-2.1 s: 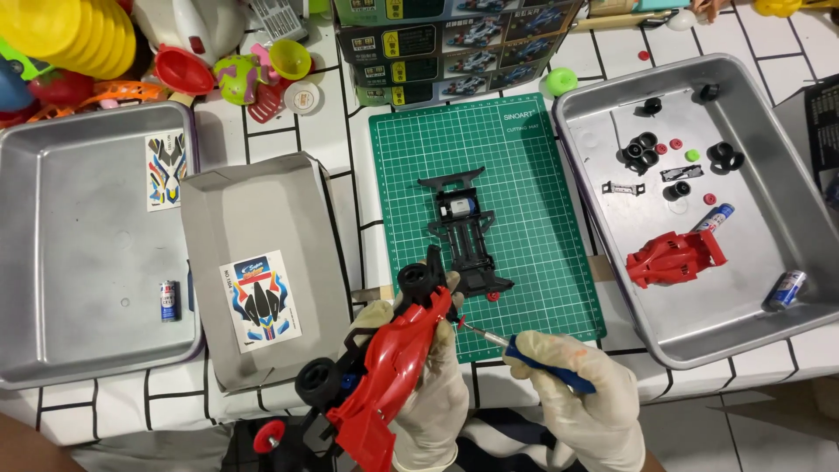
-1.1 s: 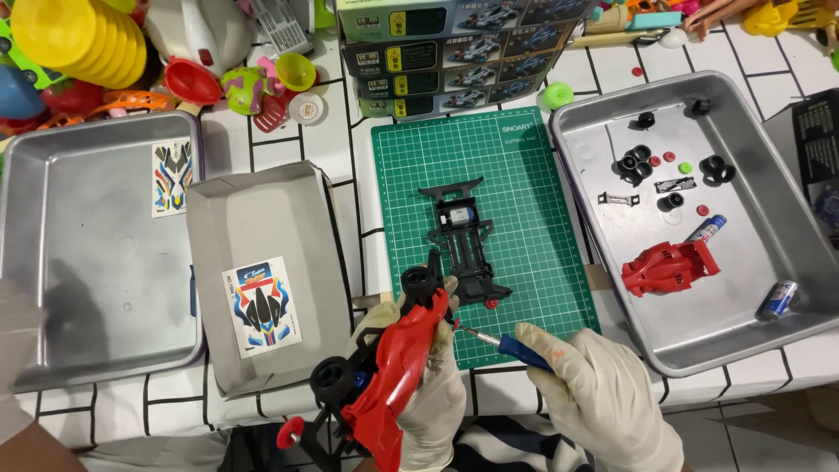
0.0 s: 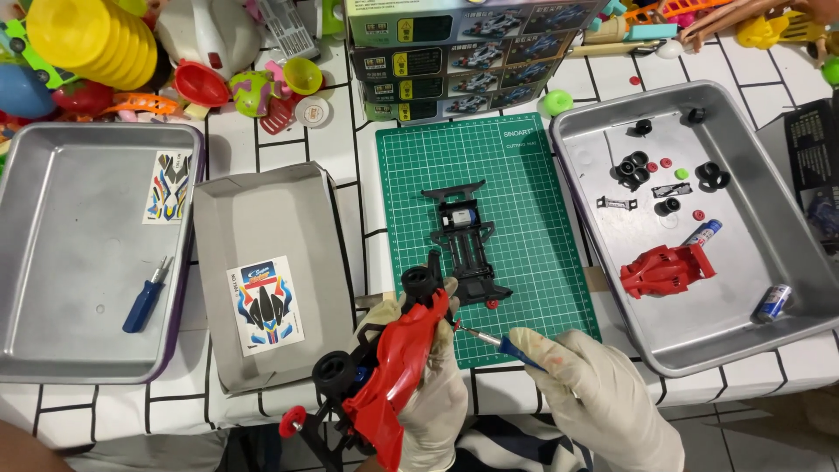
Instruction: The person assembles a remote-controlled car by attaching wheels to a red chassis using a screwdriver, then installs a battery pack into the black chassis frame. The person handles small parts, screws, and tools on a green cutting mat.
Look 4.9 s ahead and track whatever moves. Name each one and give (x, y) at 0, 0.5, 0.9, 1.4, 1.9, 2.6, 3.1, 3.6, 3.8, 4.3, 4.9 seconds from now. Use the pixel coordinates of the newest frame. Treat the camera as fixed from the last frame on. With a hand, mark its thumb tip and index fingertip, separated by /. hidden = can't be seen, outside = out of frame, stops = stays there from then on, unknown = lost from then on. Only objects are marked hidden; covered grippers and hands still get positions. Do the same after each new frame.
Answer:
left hand: (397, 361)/(414, 301) (371, 366)/(420, 315) (400, 360)/(404, 309) (394, 366)/(403, 318) (399, 358)/(413, 312) (391, 365)/(409, 314) (393, 363)/(415, 308) (390, 367)/(402, 318) (390, 367)/(402, 321) (389, 362)/(396, 322) (392, 367)/(405, 317)
right hand: (529, 363)/(519, 329) (523, 364)/(547, 331) (528, 354)/(522, 328) (524, 361)/(516, 325) (523, 363)/(522, 330) (523, 360)/(514, 330) (522, 367)/(518, 329) (544, 356)/(513, 335) (530, 362)/(514, 333) (522, 369)/(513, 330) (521, 355)/(516, 336)

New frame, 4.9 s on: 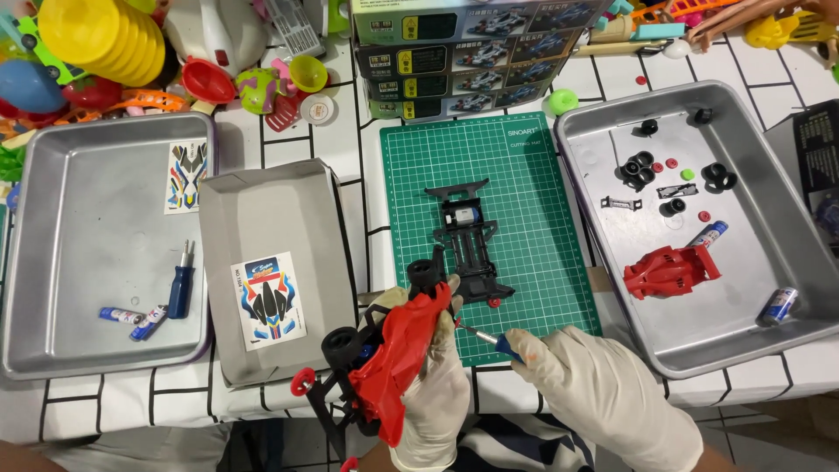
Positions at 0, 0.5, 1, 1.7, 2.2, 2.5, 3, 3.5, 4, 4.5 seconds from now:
red toy car with black wheels: (395, 351) (395, 354) (400, 365) (406, 371) (383, 344) (377, 281) (386, 291) (388, 294) (390, 302) (379, 304)
blue-handled screwdriver: (511, 347) (519, 350) (517, 355) (522, 352) (538, 333) (551, 295) (553, 287) (555, 279) stops
small red roller: (494, 303) (494, 303) (494, 303) (494, 303) (494, 303) (494, 303) (496, 287) (493, 287) stops
left hand: (395, 364)/(408, 315) (396, 355)/(415, 310) (404, 349)/(437, 302) (425, 325)/(451, 307) (373, 354)/(400, 315) (427, 298)/(412, 275) (430, 316)/(415, 277) (431, 319)/(415, 278) (436, 329)/(417, 286) (426, 328)/(401, 281)
right hand: (524, 354)/(520, 335) (517, 368)/(523, 331) (520, 367)/(521, 329) (523, 369)/(519, 331) (537, 344)/(538, 311) (533, 320)/(545, 297) (502, 296)/(506, 292) (524, 301)/(512, 291) (520, 295)/(516, 287) (493, 298)/(494, 291)

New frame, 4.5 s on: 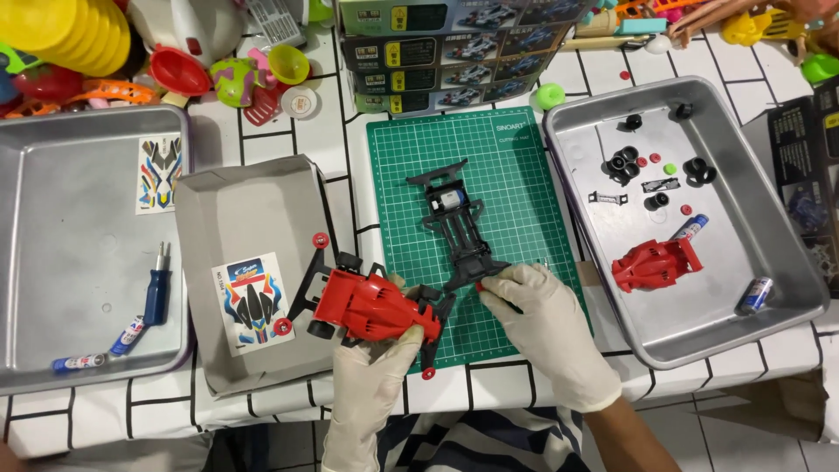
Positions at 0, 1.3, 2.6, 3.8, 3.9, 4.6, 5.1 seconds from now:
red toy car with black wheels: (371, 307) (398, 324) (390, 337) (394, 326) (397, 328) (362, 318) (392, 347)
small red roller: (478, 286) (497, 307) (482, 320) (472, 308) (471, 307) (440, 294) (462, 306)
left hand: (419, 330)/(392, 283) (451, 349)/(425, 306) (443, 358)/(417, 313) (440, 347)/(417, 307) (445, 351)/(419, 308) (411, 333)/(383, 293) (441, 358)/(410, 316)
right hand: (485, 297)/(485, 289) (495, 313)/(504, 312) (484, 330)/(488, 315) (492, 319)/(463, 282) (492, 315)/(468, 292) (483, 305)/(474, 288) (473, 305)/(473, 304)

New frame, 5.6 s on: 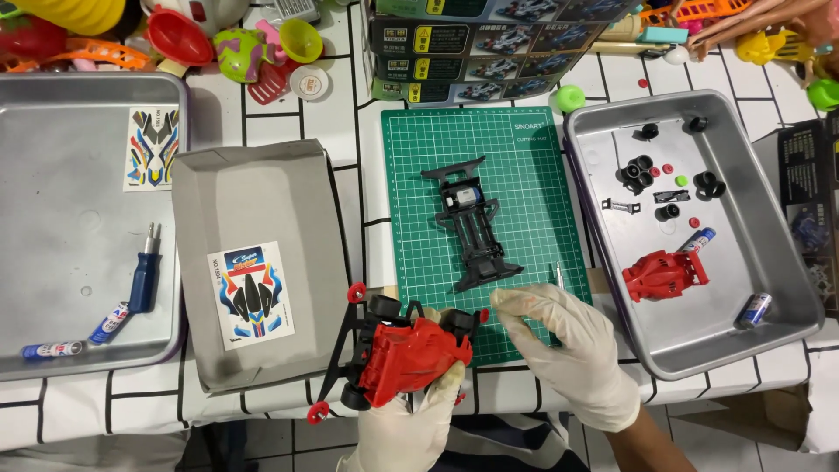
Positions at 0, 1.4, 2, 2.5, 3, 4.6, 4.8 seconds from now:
red toy car with black wheels: (409, 359) (428, 362) (425, 327) (426, 330) (427, 336) (433, 356) (396, 347)
blue-handled screwdriver: (558, 281) (558, 281) (558, 281) (558, 281) (558, 281) (558, 281) (610, 312)
small red roller: (484, 316) (499, 320) (502, 308) (497, 309) (502, 313) (500, 311) (489, 312)
left hand: (462, 379)/(424, 327) (480, 373)/(439, 334) (475, 352)/(448, 308) (474, 358)/(445, 306) (479, 360)/(450, 317) (481, 367)/(466, 335) (451, 360)/(427, 319)
right hand: (501, 312)/(501, 309) (516, 323)/(510, 316) (515, 305)/(512, 293) (512, 311)/(502, 287) (519, 321)/(515, 296) (560, 320)/(564, 288) (560, 326)/(579, 304)

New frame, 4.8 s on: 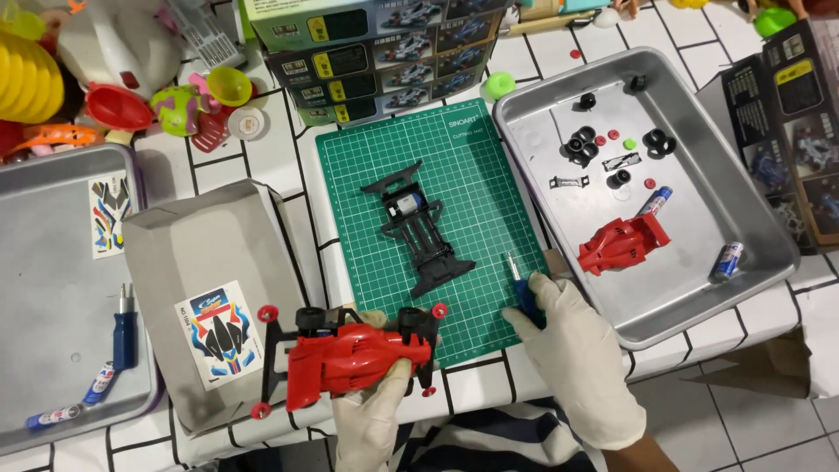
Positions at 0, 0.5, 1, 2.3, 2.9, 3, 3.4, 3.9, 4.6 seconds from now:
red toy car with black wheels: (351, 361) (407, 413) (415, 419) (396, 401) (397, 385) stops
blue-handled screwdriver: (524, 295) (571, 269) (568, 295) (508, 348) (462, 318) (457, 316) (452, 326) (454, 329) (441, 337)
small red roller: (440, 311) (449, 348) (459, 355) (438, 316) (441, 293) stops
left hand: (407, 364)/(381, 328) (438, 399)/(417, 394) (435, 329)/(449, 340) (412, 347)/(402, 304) (410, 321)/(414, 287) (411, 326)/(415, 285) (421, 329)/(425, 285) (430, 342)/(412, 289) (407, 327)/(417, 283)
right hand: (510, 312)/(530, 287) (544, 326)/(547, 301) (552, 365)/(516, 355) (502, 351)/(508, 323) (486, 320)/(486, 290) (488, 323)/(486, 291) (484, 323)/(486, 287) (486, 328)/(482, 295) (481, 322)/(481, 288)

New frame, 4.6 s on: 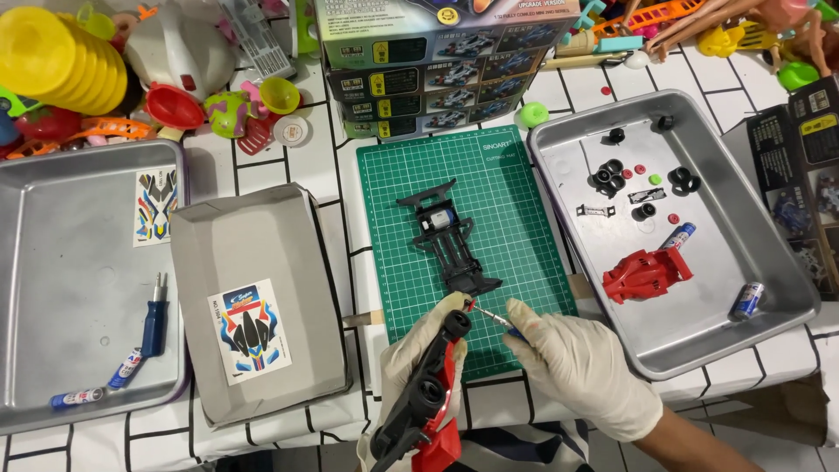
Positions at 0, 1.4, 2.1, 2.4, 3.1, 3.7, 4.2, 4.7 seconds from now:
blue-handled screwdriver: (516, 332) (524, 321) (520, 319) (518, 318) (520, 320) (519, 320) stops
left hand: (440, 333)/(448, 292) (439, 332)/(444, 290) (445, 336)/(449, 288) (439, 360)/(468, 293) (438, 332)/(449, 288) (426, 353)/(466, 329) (416, 357)/(462, 305) (433, 332)/(453, 284)
right hand: (509, 335)/(513, 301) (506, 326)/(506, 320) (510, 328)/(504, 300) (514, 328)/(506, 304) (508, 325)/(492, 321) (502, 329)/(493, 295) (506, 319)/(503, 320) (504, 319)/(501, 305)

